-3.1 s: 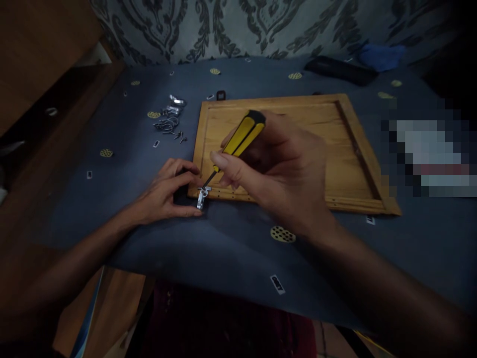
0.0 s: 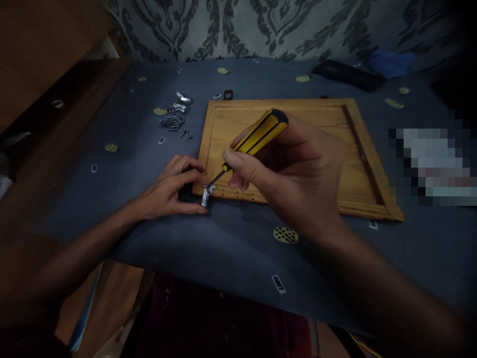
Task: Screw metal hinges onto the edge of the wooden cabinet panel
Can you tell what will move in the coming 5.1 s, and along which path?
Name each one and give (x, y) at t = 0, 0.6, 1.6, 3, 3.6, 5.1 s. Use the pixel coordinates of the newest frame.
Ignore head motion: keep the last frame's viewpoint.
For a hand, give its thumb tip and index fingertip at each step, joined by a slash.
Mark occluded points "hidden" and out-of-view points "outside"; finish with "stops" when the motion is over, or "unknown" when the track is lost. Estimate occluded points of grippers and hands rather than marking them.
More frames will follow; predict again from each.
yellow and black screwdriver: (250, 141) (237, 151) (255, 139) (232, 155) (252, 138) (248, 143)
right hand: (208, 156)/(236, 161) (204, 161)/(235, 168) (211, 153)/(244, 158) (198, 176)/(226, 167) (212, 148)/(242, 152) (207, 154)/(238, 157)

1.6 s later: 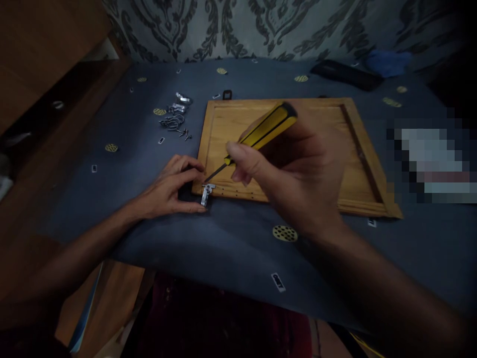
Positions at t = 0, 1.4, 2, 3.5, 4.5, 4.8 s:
yellow and black screwdriver: (253, 137) (231, 154) (251, 136) (247, 142) (237, 153) (238, 151)
right hand: (211, 151)/(243, 156) (198, 174)/(225, 166) (211, 146)/(241, 150) (207, 152)/(237, 155) (202, 162)/(235, 171) (202, 159)/(230, 165)

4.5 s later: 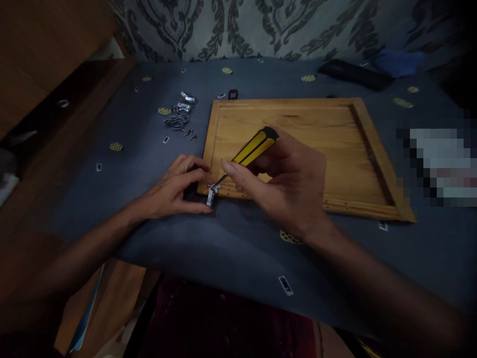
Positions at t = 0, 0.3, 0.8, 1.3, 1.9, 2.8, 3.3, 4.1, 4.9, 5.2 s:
yellow and black screwdriver: (248, 152) (249, 151) (235, 153) (270, 135) (246, 151) (256, 142) (245, 149) (256, 142) (245, 153) (239, 165)
right hand: (211, 162)/(245, 171) (212, 159)/(240, 165) (212, 173)/(220, 175) (222, 150)/(255, 158) (209, 166)/(243, 173) (222, 151)/(247, 163) (212, 162)/(236, 170) (226, 148)/(266, 162) (214, 170)/(252, 173) (213, 175)/(251, 183)

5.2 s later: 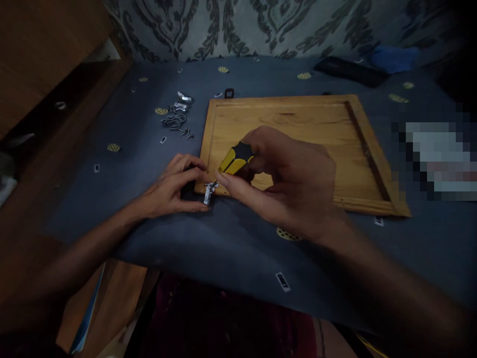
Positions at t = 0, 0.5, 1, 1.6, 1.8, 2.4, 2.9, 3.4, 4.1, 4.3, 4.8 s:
yellow and black screwdriver: (232, 162) (234, 162) (251, 138) (241, 148) (229, 156) (210, 148) (211, 153) (228, 134) (215, 145) (214, 152) (232, 131)
right hand: (206, 173)/(244, 180) (201, 173)/(235, 184) (214, 151)/(238, 159) (208, 158)/(232, 166) (203, 174)/(230, 180) (186, 161)/(216, 160) (188, 164)/(223, 165) (189, 143)/(233, 153) (188, 159)/(218, 166) (188, 163)/(223, 171) (185, 135)/(242, 155)

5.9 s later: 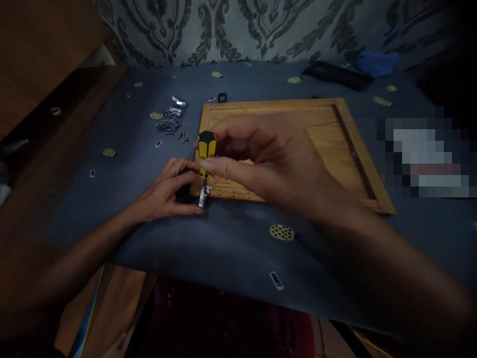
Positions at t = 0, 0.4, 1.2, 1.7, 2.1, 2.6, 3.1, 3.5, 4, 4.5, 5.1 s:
yellow and black screwdriver: (207, 151) (209, 150) (220, 139) (214, 146) (206, 154) (205, 155) (233, 123) (214, 143) (212, 146) (203, 159) (200, 164)

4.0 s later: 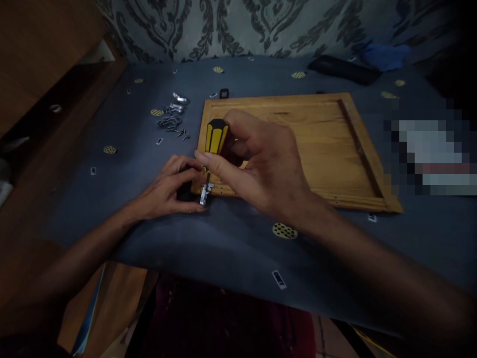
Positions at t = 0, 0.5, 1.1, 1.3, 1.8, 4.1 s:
yellow and black screwdriver: (214, 141) (204, 156) (202, 161) (202, 156) (205, 152) (214, 140)
right hand: (183, 153)/(227, 158) (183, 164)/(211, 165) (187, 172)/(220, 171) (176, 167)/(218, 168) (178, 166)/(211, 174) (181, 152)/(207, 164)

